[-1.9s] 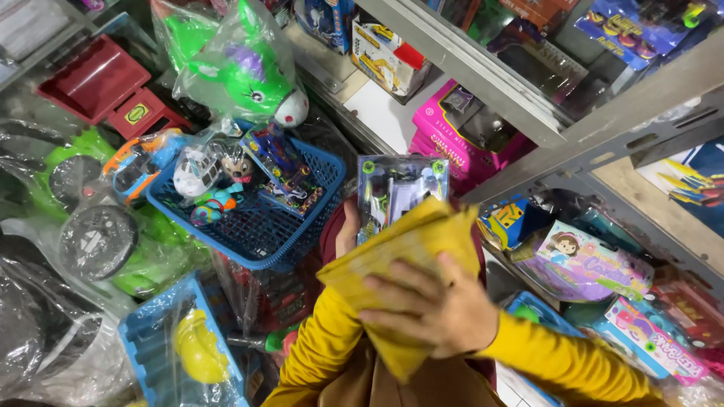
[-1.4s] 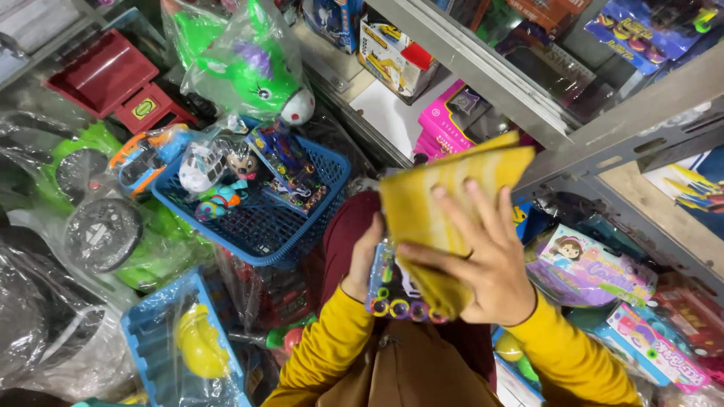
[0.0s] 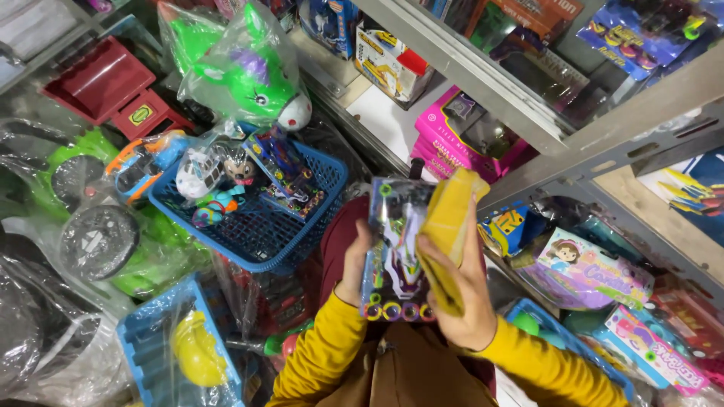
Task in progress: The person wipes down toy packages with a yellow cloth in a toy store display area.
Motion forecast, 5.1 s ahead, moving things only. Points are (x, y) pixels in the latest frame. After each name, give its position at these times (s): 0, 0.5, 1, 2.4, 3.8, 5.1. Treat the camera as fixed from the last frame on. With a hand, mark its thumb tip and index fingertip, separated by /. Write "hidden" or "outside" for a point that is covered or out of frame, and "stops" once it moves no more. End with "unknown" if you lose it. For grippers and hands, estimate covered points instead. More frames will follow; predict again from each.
yellow striped cloth: (448, 235) (500, 224) (444, 237) (446, 203) (417, 254) (446, 242)
white toy racing car package: (402, 251) (404, 264) (391, 221) (405, 270) (396, 226) (407, 228)
left hand: (357, 217)/(416, 217) (369, 221)/(427, 231) (341, 191)/(392, 181) (472, 214)/(516, 204) (361, 215)/(409, 218) (407, 229)/(363, 173)
right hand: (429, 280)/(420, 238) (535, 228)/(484, 221) (431, 290)/(416, 245) (407, 296)/(379, 255) (417, 330)/(369, 292) (436, 286)/(449, 226)

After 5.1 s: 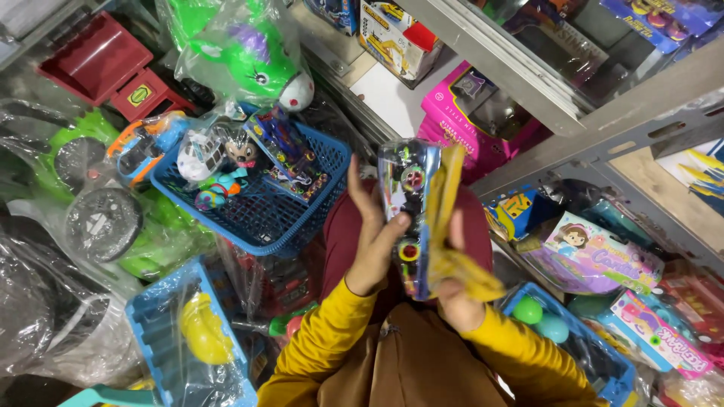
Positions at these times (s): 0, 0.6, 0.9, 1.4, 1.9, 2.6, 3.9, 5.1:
yellow striped cloth: (450, 232) (481, 170) (449, 212) (466, 200) (436, 219) (479, 180) (453, 200) (417, 236)
white toy racing car package: (409, 217) (411, 239) (391, 236) (406, 236) (378, 247) (402, 236) (386, 220) (416, 191)
left hand: (410, 219)/(365, 160) (380, 219)/(406, 223) (374, 224)/(399, 223) (385, 214)/(411, 212) (386, 209)/(415, 199) (377, 234)/(388, 237) (377, 208)/(390, 204) (389, 213)/(413, 206)
right hand: (439, 277)/(454, 215) (442, 228)/(436, 177) (437, 265)/(412, 228) (449, 257)/(424, 214) (423, 285)/(379, 239) (466, 245)/(441, 198) (447, 264)/(402, 225) (409, 296)/(369, 254)

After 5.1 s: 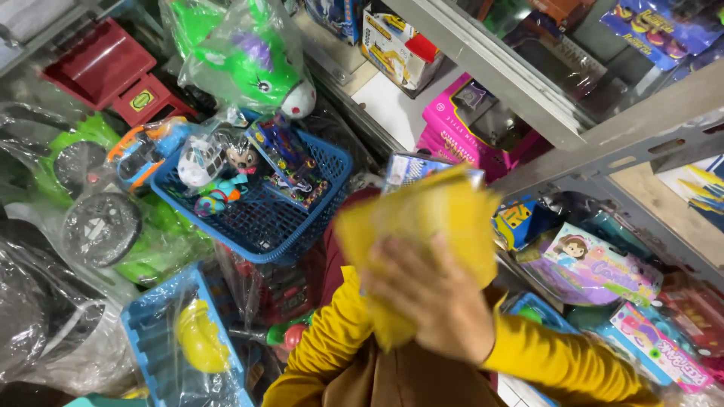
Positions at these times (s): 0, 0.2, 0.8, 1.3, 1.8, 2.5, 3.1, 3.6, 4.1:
yellow striped cloth: (419, 243) (458, 204) (402, 240) (550, 1) outside stops
white toy racing car package: (416, 198) (398, 266) (391, 200) (360, 191) (352, 100) outside outside outside outside
left hand: (389, 219)/(413, 212) (390, 218)/(417, 213) (375, 212)/(400, 213) (309, 162)/(373, 135) (334, 102)/(284, 43) (599, 43)/outside outside outside outside
right hand: (409, 303)/(370, 261) (427, 275)/(388, 225) (416, 298)/(368, 270) (569, 21)/outside (427, 178)/(429, 102) (684, 6)/outside outside outside outside

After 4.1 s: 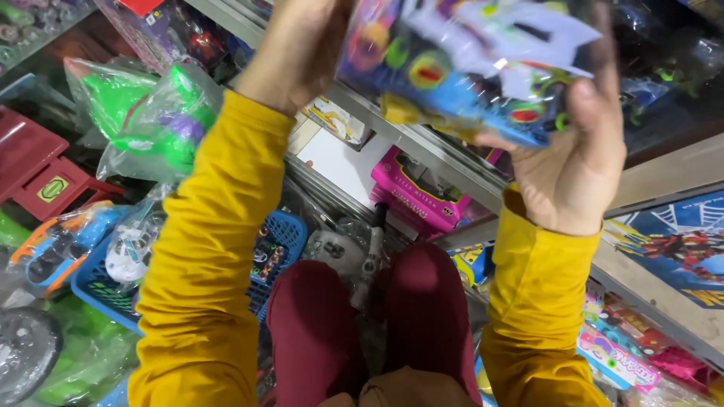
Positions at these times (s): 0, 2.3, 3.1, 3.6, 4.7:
white toy racing car package: (469, 57) hidden outside outside hidden
right hand: (579, 93)/(583, 23) (670, 197)/(712, 183) (690, 187)/(714, 143) (693, 177)/(700, 149) (597, 213)/(589, 174)

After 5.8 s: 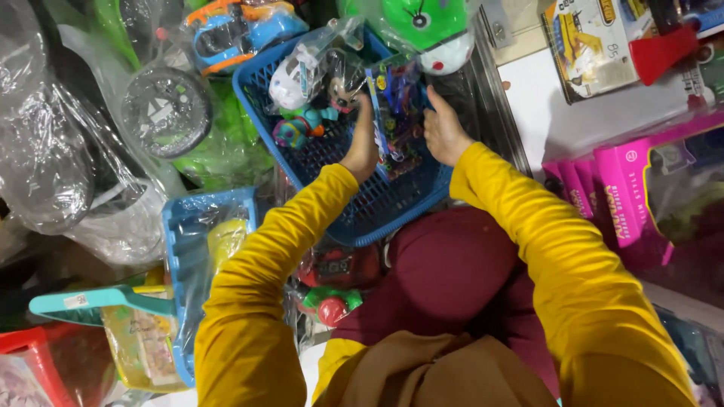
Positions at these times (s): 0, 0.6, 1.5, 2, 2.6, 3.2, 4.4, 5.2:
blue toy racing car package: (396, 107) (393, 98) (638, 390) outside outside outside outside outside
left hand: (357, 99)/(364, 104) (388, 116)/(376, 109) outside/(602, 344) outside/(581, 385) outside/(554, 392) outside outside outside/(615, 405)
right hand: (432, 89)/(423, 113) (433, 92)/(421, 111) outside outside outside outside outside outside

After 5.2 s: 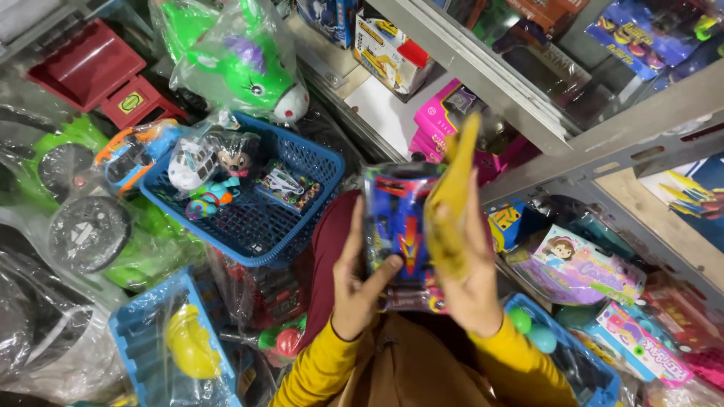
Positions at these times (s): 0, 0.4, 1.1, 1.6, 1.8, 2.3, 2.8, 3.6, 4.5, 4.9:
yellow striped cloth: (452, 203) (457, 212) (503, 210) (500, 202) (473, 235) (472, 240) (486, 233) (458, 267) (452, 269) (445, 264)
blue toy racing car package: (407, 235) (407, 231) (405, 238) (436, 250) (422, 242) (425, 245) (429, 248) (410, 233) (402, 230) (398, 225)
left hand: (404, 264)/(370, 201) (405, 258)/(372, 195) (399, 264)/(363, 205) (420, 274)/(390, 207) (409, 269)/(376, 206) (409, 270)/(372, 207) (413, 274)/(381, 206) (407, 268)/(375, 199) (395, 264)/(355, 197) (393, 257)/(351, 193)
right hand: (455, 251)/(471, 181) (452, 262)/(460, 204) (507, 251)/(522, 214) (465, 270)/(490, 215) (448, 288)/(459, 247) (448, 278)/(457, 239) (459, 285)/(463, 249) (451, 300)/(478, 243) (461, 299)/(463, 224) (444, 316)/(440, 264)

